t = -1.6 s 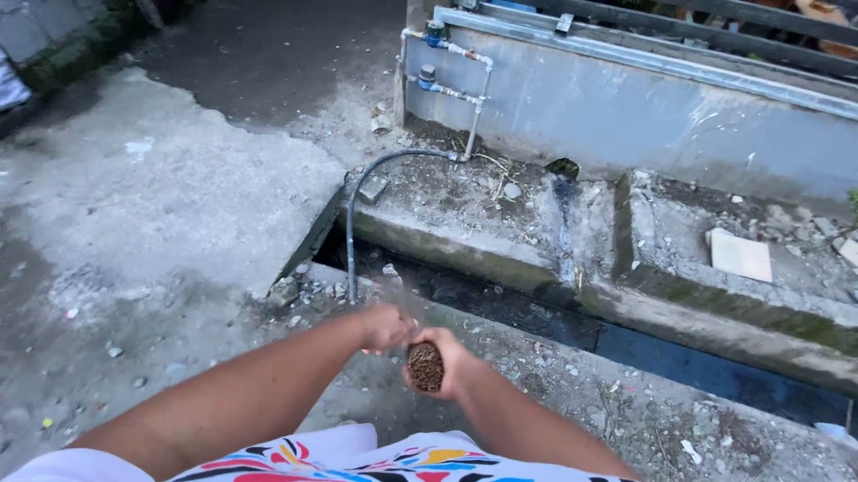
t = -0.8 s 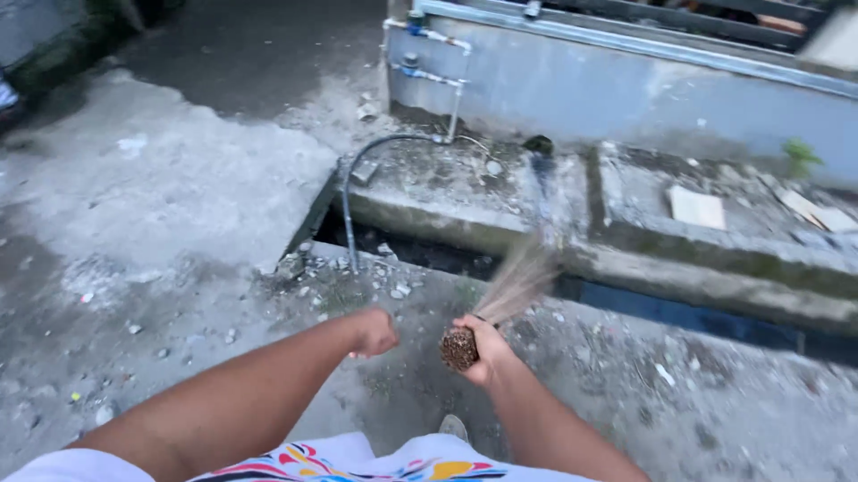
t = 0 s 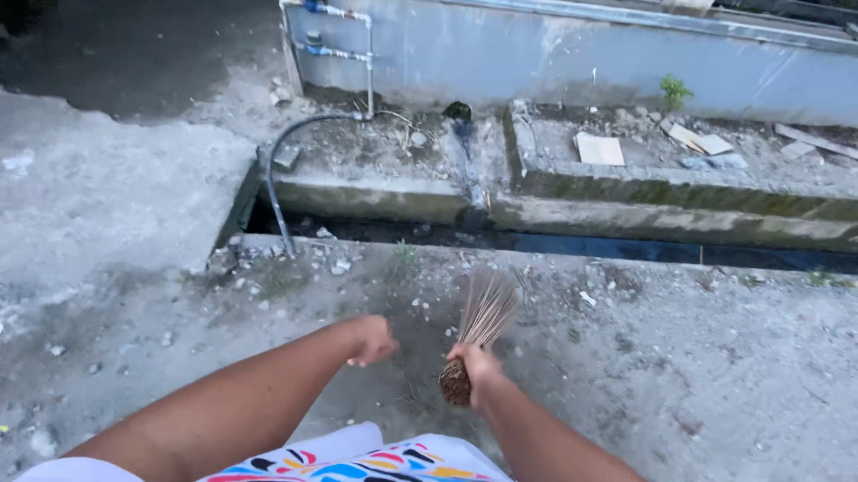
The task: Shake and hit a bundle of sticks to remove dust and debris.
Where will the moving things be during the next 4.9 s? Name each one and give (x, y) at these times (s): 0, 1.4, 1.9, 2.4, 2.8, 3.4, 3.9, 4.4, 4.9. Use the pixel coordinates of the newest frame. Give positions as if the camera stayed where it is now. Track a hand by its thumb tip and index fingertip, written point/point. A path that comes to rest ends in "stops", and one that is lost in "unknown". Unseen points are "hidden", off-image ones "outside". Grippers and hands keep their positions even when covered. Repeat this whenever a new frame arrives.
brown stick broom bundle: (476, 335) (408, 377) (572, 366) (526, 377) (568, 355) (538, 320) (589, 340) (534, 304) (680, 422)
left hand: (382, 351)/(372, 361) (340, 339)/(333, 348) (382, 341)/(370, 348) (473, 367)/(463, 367) (532, 343)/(536, 347) (532, 297)/(528, 301) (512, 291)/(499, 302) (519, 275)/(507, 289) (543, 329)/(528, 326)
right hand: (451, 354)/(462, 352) (413, 357)/(413, 370) (536, 340)/(536, 344) (537, 353)/(528, 354) (580, 335)/(568, 337) (551, 298)/(541, 297) (553, 299)/(543, 301) (542, 283)/(528, 284) (651, 380)/(640, 378)

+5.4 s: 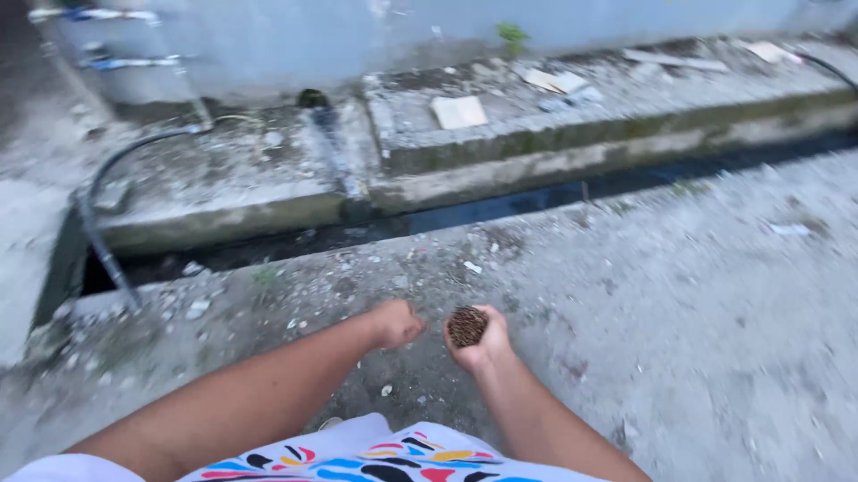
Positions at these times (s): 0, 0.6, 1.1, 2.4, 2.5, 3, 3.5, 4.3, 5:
brown stick broom bundle: (465, 325) (331, 366) (369, 299) (279, 307) (269, 325) (262, 323) (288, 348) (389, 371) (611, 364)
left hand: (419, 329)/(410, 331) (318, 325)/(327, 330) (269, 307)/(271, 321) (273, 287)/(277, 304) (271, 294)/(274, 311) (259, 298)/(248, 322) (252, 339)/(252, 354) (369, 337)/(363, 351) (465, 344)/(451, 352)
right hand: (478, 307)/(471, 309) (327, 349)/(323, 369) (351, 296)/(355, 301) (260, 282)/(242, 306) (263, 295)/(244, 319) (251, 300)/(237, 322) (295, 321)/(288, 344) (392, 350)/(390, 372) (588, 361)/(588, 365)

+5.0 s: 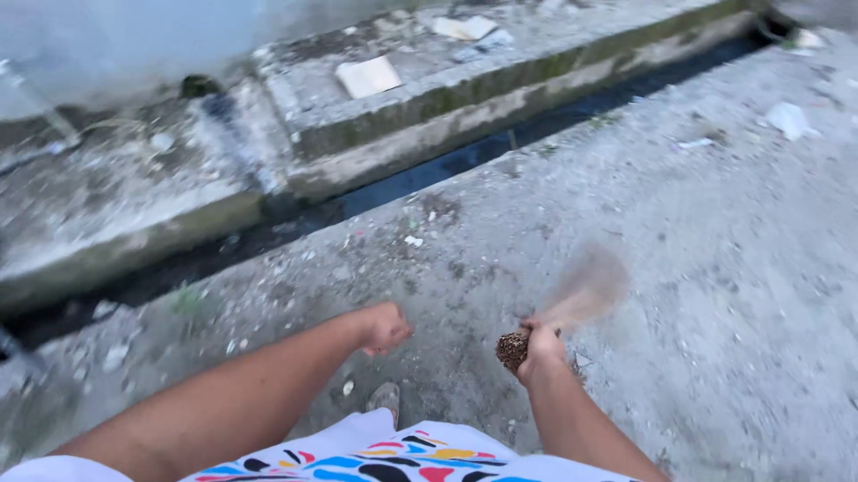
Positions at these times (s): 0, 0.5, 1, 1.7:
brown stick broom bundle: (547, 319) (443, 334) (598, 369) (505, 313)
left hand: (409, 330)/(397, 341) (390, 312)/(381, 318) (449, 311)/(441, 313) (476, 324)/(474, 332)
right hand: (526, 320)/(527, 323) (448, 315)/(440, 322) (588, 349)/(585, 354) (511, 308)/(501, 315)

